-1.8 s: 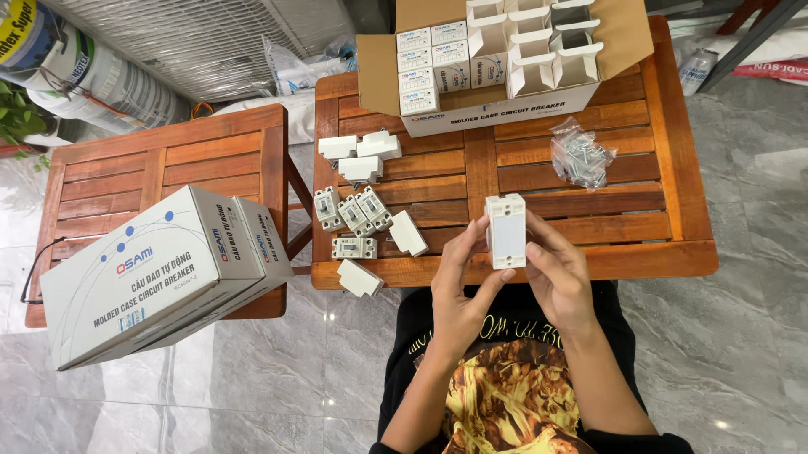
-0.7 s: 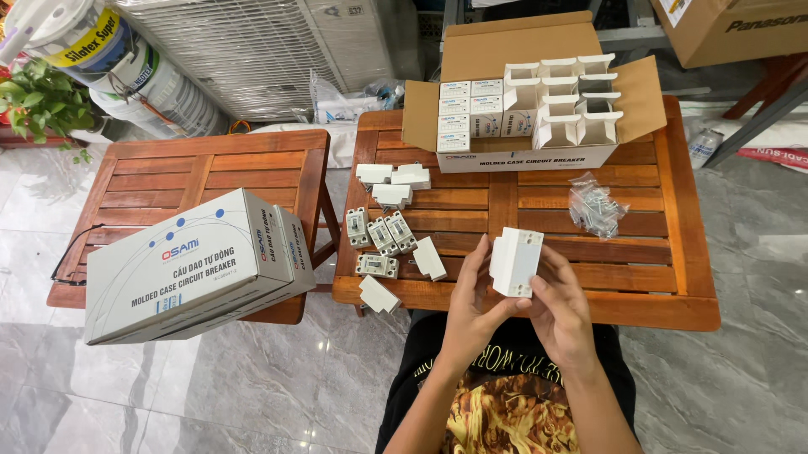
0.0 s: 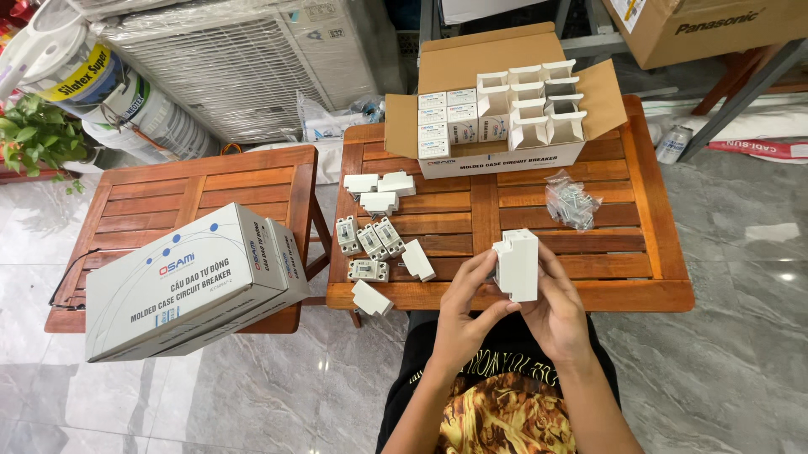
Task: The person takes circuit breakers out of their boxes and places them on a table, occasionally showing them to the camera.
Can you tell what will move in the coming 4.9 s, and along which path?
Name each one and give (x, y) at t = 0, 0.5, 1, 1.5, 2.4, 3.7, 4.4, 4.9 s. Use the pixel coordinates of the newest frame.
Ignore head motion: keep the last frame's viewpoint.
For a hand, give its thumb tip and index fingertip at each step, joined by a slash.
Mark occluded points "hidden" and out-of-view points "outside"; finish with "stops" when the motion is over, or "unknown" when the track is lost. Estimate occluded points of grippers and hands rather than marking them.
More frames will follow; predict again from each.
white circuit breaker: (516, 265) (514, 277) (510, 272) (518, 264) (518, 256) (516, 274) (514, 265) (501, 258)
left hand: (516, 305)/(491, 250) (515, 314)/(494, 261) (510, 306)/(487, 257) (519, 298)/(502, 258) (512, 279)/(504, 244) (513, 288)/(506, 253) (506, 282)/(501, 249) (507, 274)/(493, 244)
right hand: (539, 273)/(528, 239) (537, 286)/(529, 247) (531, 286)/(522, 251) (536, 279)/(518, 261) (537, 265)/(511, 256) (533, 268)/(520, 257) (530, 259)/(519, 255) (507, 275)/(504, 256)

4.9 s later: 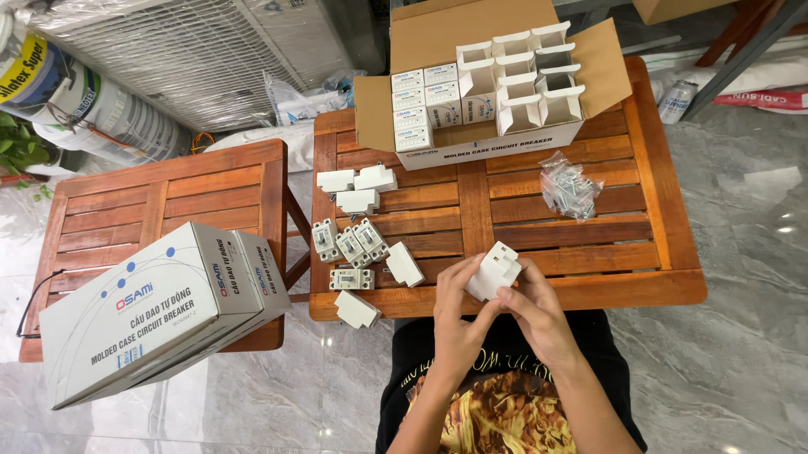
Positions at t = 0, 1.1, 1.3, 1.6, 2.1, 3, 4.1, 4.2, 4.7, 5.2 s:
white circuit breaker: (494, 272) (558, 265) (560, 266) (556, 269) (509, 257) (489, 261) (494, 265) stops
small white breaker box: (477, 95) (481, 83) (478, 75) (461, 170) (492, 265) (498, 263) stops
left hand: (501, 295)/(483, 260) (507, 100)/(471, 82) (491, 94)/(461, 68) (457, 178)/(442, 151) (518, 282)/(490, 239) (518, 289)/(479, 244) (518, 289)/(487, 252) (516, 287)/(490, 253) (516, 288)/(487, 251) (522, 291)/(487, 255)
right hand: (501, 290)/(498, 264) (575, 272)/(566, 255) (578, 273)/(568, 254) (573, 281)/(568, 258) (498, 276)/(526, 248) (482, 275)/(496, 252) (491, 282)/(508, 278) (511, 272)/(520, 266) (504, 275)/(514, 275) (555, 234)/(555, 231)

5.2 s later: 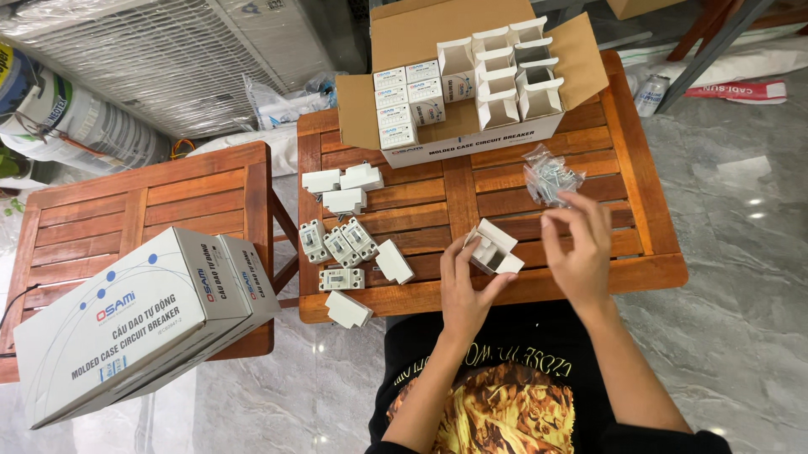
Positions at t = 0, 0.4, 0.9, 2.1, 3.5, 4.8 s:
small white breaker box: (491, 251) (491, 252) (487, 255) (497, 257) (499, 259) (463, 157)
small clear bag of screws: hidden (541, 176) (558, 182) hidden hidden hidden
left hand: (512, 275)/(476, 242) (515, 284)/(470, 245) (495, 275)/(466, 242) (490, 283)/(478, 258) (491, 274)/(488, 254) (458, 209)/(423, 156)
right hand: (541, 218)/(541, 215) (530, 177)/(537, 173) (568, 175)/(564, 172) (511, 257)/(509, 253) (511, 265)/(517, 247) (471, 176)/(462, 141)

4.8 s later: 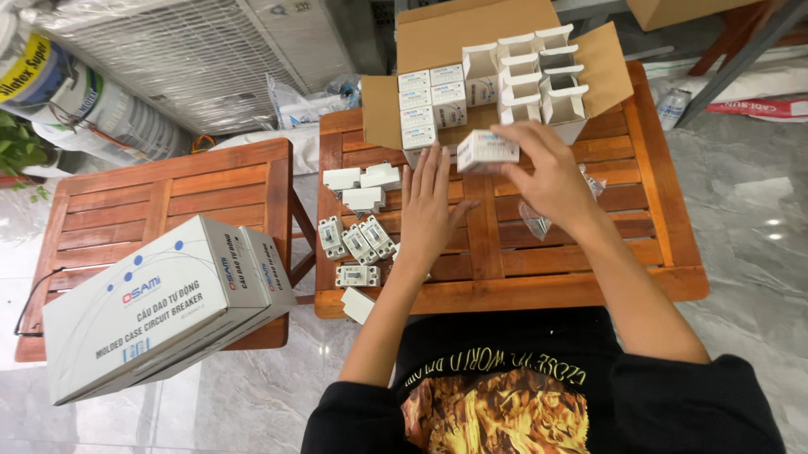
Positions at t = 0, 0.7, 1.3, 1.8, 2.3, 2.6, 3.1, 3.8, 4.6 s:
white circuit breaker: (357, 305) (357, 305) (357, 305) (371, 307) (503, 265) (537, 268) (509, 265) (524, 272) (510, 269)
small white breaker box: (487, 151) (453, 115) (457, 124) stops
left hand: (479, 204)/(448, 150) (458, 194)/(435, 142) (348, 262)/(318, 236) (376, 336)/(343, 312) (500, 303)/(457, 236) (526, 303)/(507, 259) (513, 297)/(487, 251) (523, 309)/(505, 260) (499, 295)/(496, 259)
right hand: (495, 171)/(488, 135) (459, 129)/(465, 111) (397, 260)/(393, 238) (376, 324)/(376, 298) (526, 269)/(515, 238) (559, 254)/(560, 225) (517, 283)/(517, 230) (515, 295)/(532, 242) (530, 266)/(518, 229)

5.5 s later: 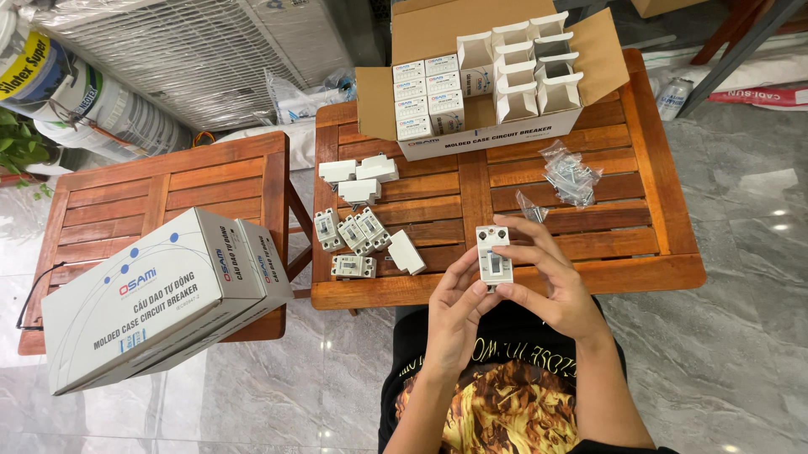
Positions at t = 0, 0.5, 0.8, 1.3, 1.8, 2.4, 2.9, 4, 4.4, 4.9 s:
left hand: (484, 282)/(480, 248) (487, 284)/(480, 249) (486, 285)/(477, 250) (478, 282)/(467, 245) (473, 282)/(466, 247) (477, 283)/(478, 247) (487, 287)/(467, 243) (500, 289)/(472, 247) (494, 287)/(467, 245) (506, 295)/(471, 242)
right hand: (498, 287)/(492, 251) (502, 290)/(500, 256) (502, 290)/(498, 260) (493, 283)/(499, 273) (490, 282)/(504, 233) (510, 273)/(511, 226) (518, 267)/(509, 233) (519, 253)/(511, 223) (512, 255)/(510, 228) (515, 254)/(502, 231)

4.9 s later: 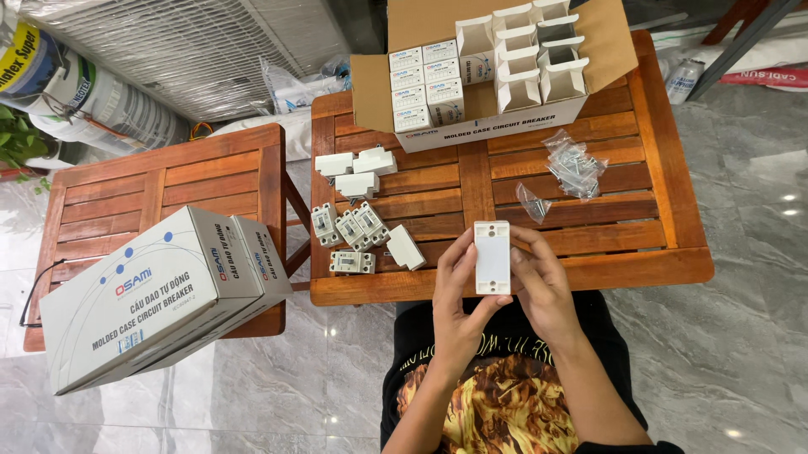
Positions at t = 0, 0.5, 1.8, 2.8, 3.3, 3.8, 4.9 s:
left hand: (508, 294)/(472, 241) (511, 304)/(470, 243) (508, 294)/(476, 247) (508, 289)/(469, 235) (491, 283)/(473, 238) (504, 295)/(473, 248) (487, 285)/(469, 243)
right hand: (518, 252)/(504, 227) (519, 270)/(502, 243) (518, 265)/(495, 230) (510, 257)/(489, 230) (515, 254)/(489, 235) (520, 257)/(501, 238) (514, 262)/(511, 249)

